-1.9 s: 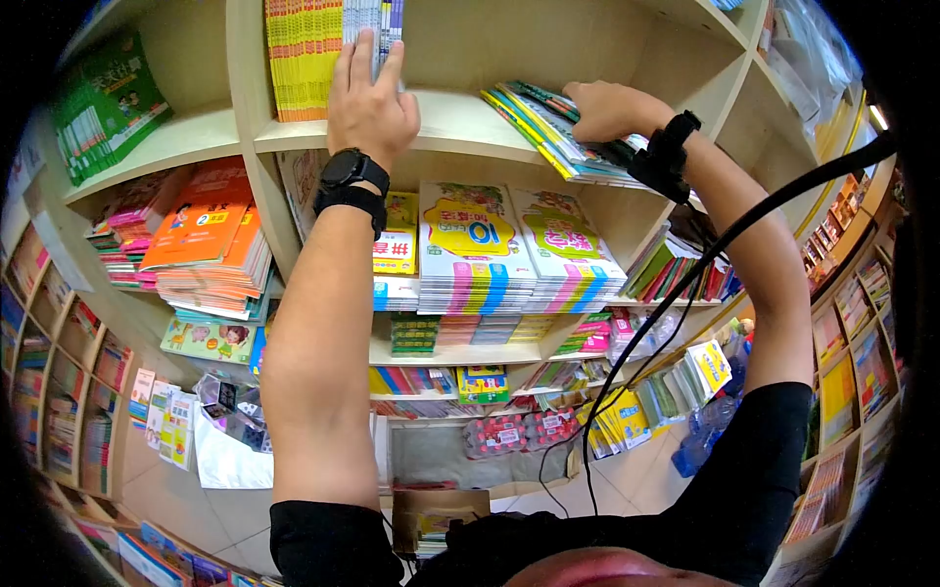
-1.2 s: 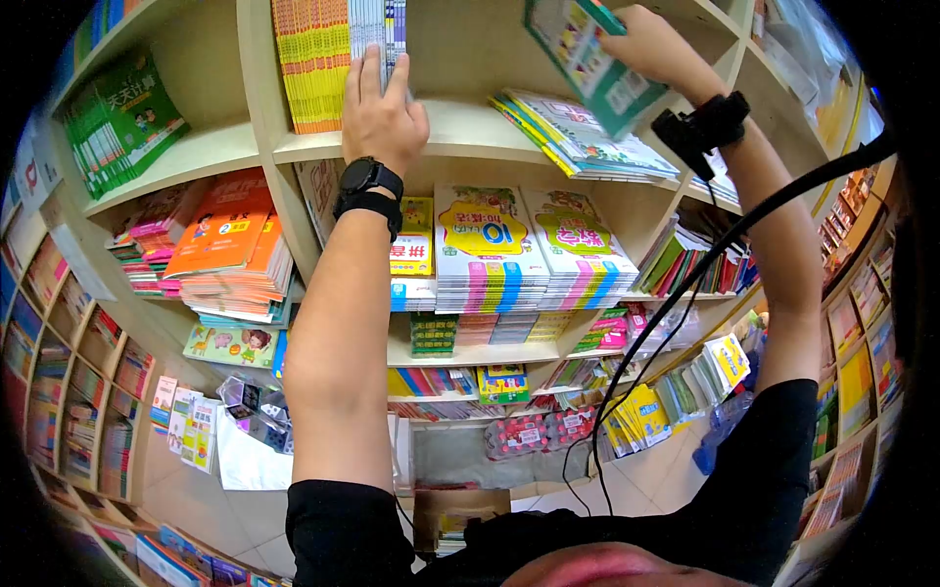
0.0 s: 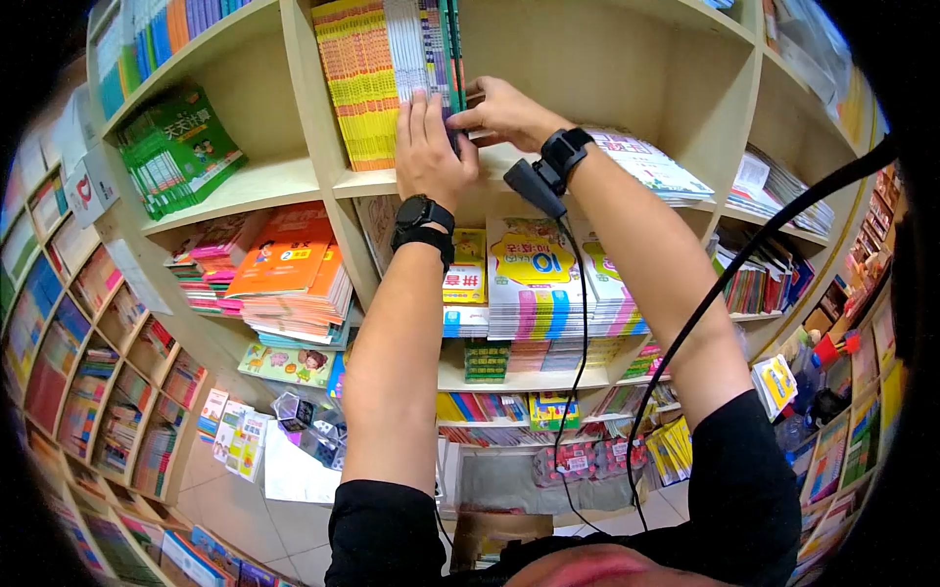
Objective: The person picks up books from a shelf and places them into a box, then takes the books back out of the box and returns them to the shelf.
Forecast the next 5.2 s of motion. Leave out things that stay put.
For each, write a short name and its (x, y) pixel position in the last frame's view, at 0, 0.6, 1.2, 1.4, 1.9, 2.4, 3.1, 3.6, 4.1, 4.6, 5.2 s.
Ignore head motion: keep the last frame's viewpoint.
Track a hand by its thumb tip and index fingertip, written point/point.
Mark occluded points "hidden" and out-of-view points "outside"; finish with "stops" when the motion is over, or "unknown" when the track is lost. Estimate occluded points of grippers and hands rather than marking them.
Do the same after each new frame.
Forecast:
left hand: (458, 131)/(436, 90) (452, 134)/(454, 95) (455, 136)/(458, 109) (458, 137)/(464, 108) (455, 135)/(463, 104) (454, 134)/(465, 105) (464, 136)/(471, 101) (462, 139)/(462, 102) (465, 140)/(460, 104) (462, 142)/(451, 109) (461, 143)/(449, 111)
right hand: (449, 117)/(457, 96) (456, 111)/(456, 97) (463, 137)/(455, 87) (459, 132)/(449, 78) (481, 153)/(470, 130) (608, 178)/(617, 148) (600, 178)/(608, 146) (675, 181)/(668, 135) (617, 179)/(618, 158) (605, 180)/(605, 147) (621, 192)/(610, 152)

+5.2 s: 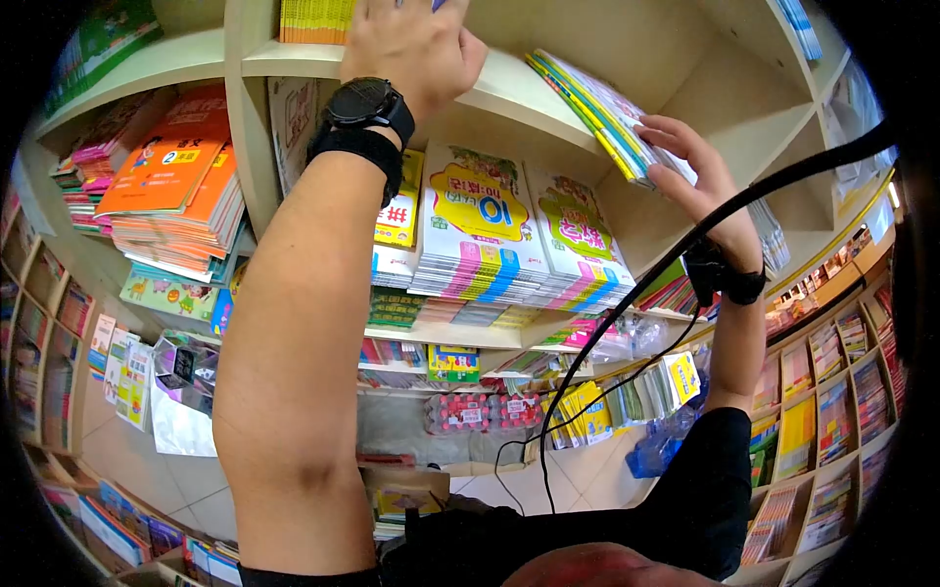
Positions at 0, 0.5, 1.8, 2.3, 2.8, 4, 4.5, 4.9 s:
yellow workbook with cartoon character and orange edge: hidden hidden hidden hidden hidden (754, 153) outside outside
yellow workbook with purple and white cover design: hidden hidden hidden hidden hidden (801, 188) outside outside

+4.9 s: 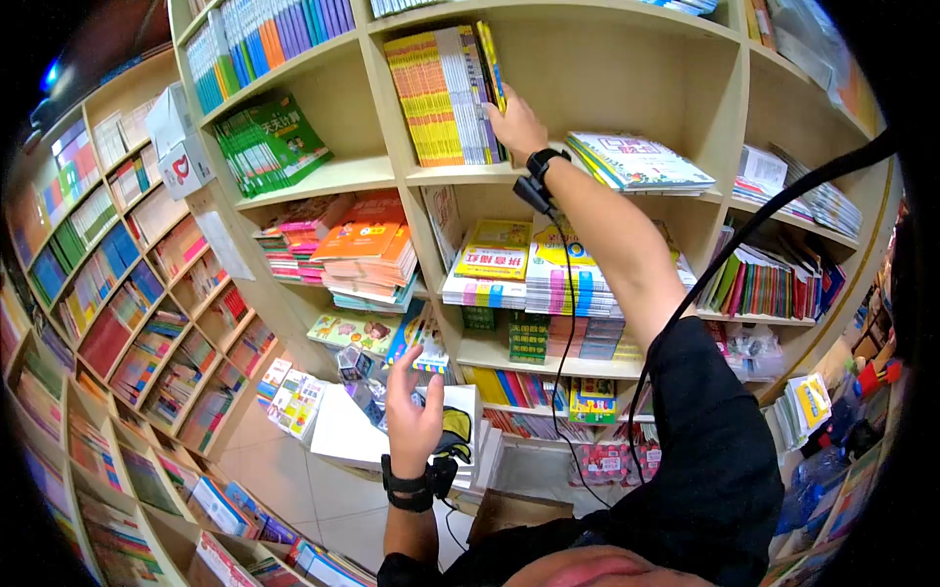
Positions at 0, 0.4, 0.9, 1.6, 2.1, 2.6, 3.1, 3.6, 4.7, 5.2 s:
yellow workbook with cartoon character and orange edge: (489, 70) (493, 86) (489, 75) (490, 77) (489, 83) (493, 94) (496, 116) (495, 127) (499, 119) (496, 91)
yellow workbook with purple and white cover design: (496, 68) (497, 85) (496, 76) (499, 76) (498, 80) (516, 85) (592, 92) (641, 127) (635, 151) (650, 155)
left hand: (435, 375)/(418, 346) (489, 217)/(477, 190) (508, 117)/(490, 114) (503, 118)/(492, 124) (502, 121)/(493, 124) (504, 125)/(490, 122) (501, 125)/(491, 124) (498, 127)/(491, 130) (504, 127)/(490, 124) (513, 128)/(482, 123)
right hand: (489, 103)/(503, 81) (499, 150)/(505, 121) (502, 145)/(502, 123) (503, 141)/(505, 124) (508, 142)/(511, 122) (514, 127)/(523, 126) (579, 106)/(589, 103) (653, 129)/(651, 115) (627, 168)/(624, 156) (617, 177)/(631, 162)

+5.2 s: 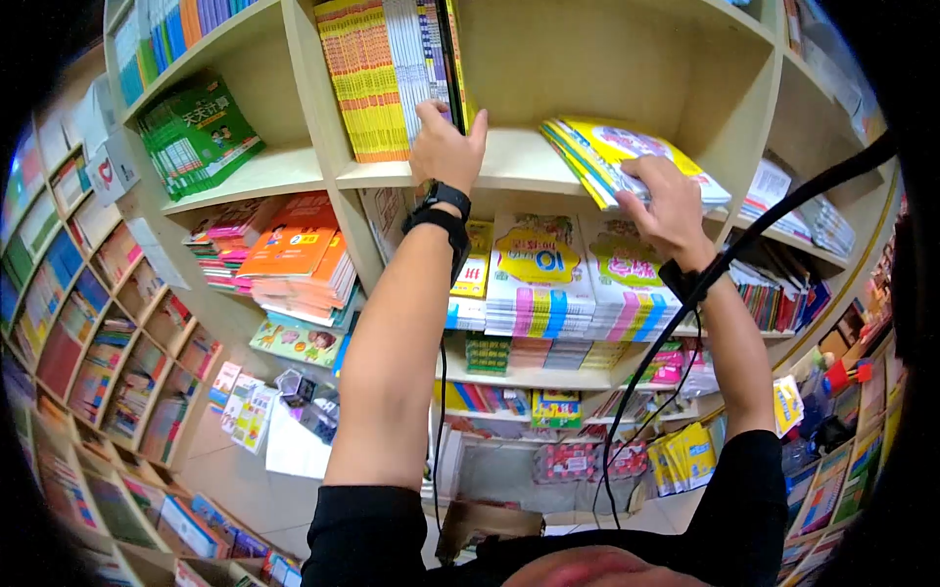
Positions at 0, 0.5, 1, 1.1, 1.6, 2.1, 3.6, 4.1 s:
teal-green workbooks: (447, 48) (447, 48) (447, 48) (447, 48) (447, 48) (454, 57) (474, 48) (473, 50)
yellow workbook with cartoon character and orange edge: (460, 66) (468, 58) (467, 80) (423, 89) (160, 281) (233, 215) (386, 60) (395, 84)
bunch of white and purple-spined books: (416, 56) (416, 56) (416, 56) (416, 56) (416, 56) (424, 73) (439, 60) (437, 66)
left hand: (479, 114)/(439, 107) (486, 97)/(428, 83) (436, 82)/(411, 82) (376, 117)/(350, 112) (159, 352)/(143, 337) (223, 274)/(204, 260) (390, 85)/(364, 69) (397, 154)/(364, 104)
right hand: (618, 191)/(634, 171) (618, 188)/(637, 174) (618, 179)/(630, 167) (603, 171)/(613, 155) (407, 115)/(463, 76) (415, 115)/(472, 80) (426, 111)/(478, 78) (423, 112)/(475, 81)

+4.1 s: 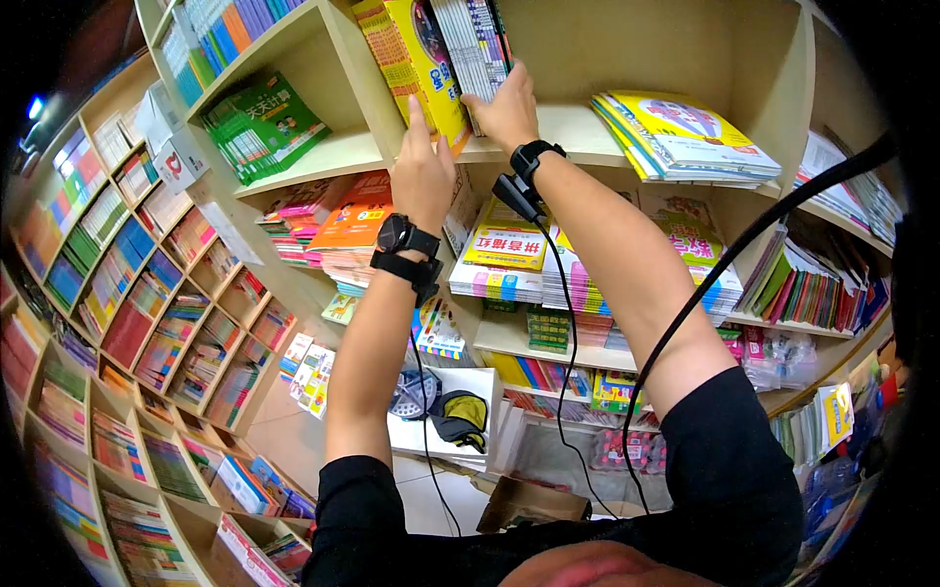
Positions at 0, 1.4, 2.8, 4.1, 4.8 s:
yellow workbook with cartoon character and orange edge: (432, 70) (453, 60) (450, 66) hidden hidden
bunch of white and purple-spined books: (472, 50) (484, 50) (480, 60) hidden (416, 178)
left hand: (442, 133)/(404, 91) (460, 110)/(441, 73) (459, 106)/(448, 39) (423, 441)/(417, 433) (428, 493)/(427, 490)
right hand: (468, 93)/(516, 61) (475, 91)/(524, 59) (467, 95)/(519, 59) (458, 97)/(506, 41) (462, 110)/(511, 59)

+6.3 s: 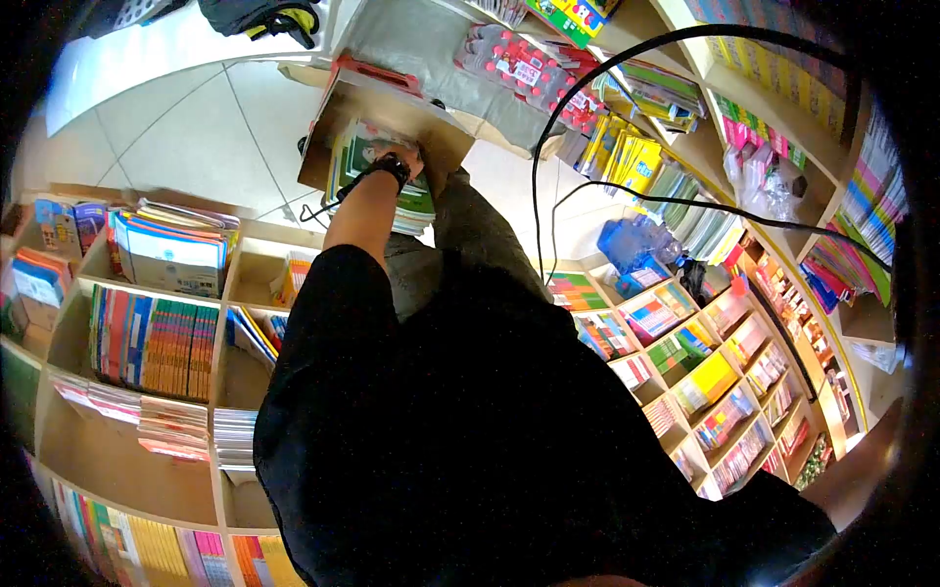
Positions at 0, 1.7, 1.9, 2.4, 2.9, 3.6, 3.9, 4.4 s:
teal-green workbooks: hidden (415, 244) (417, 339) hidden hidden hidden hidden hidden

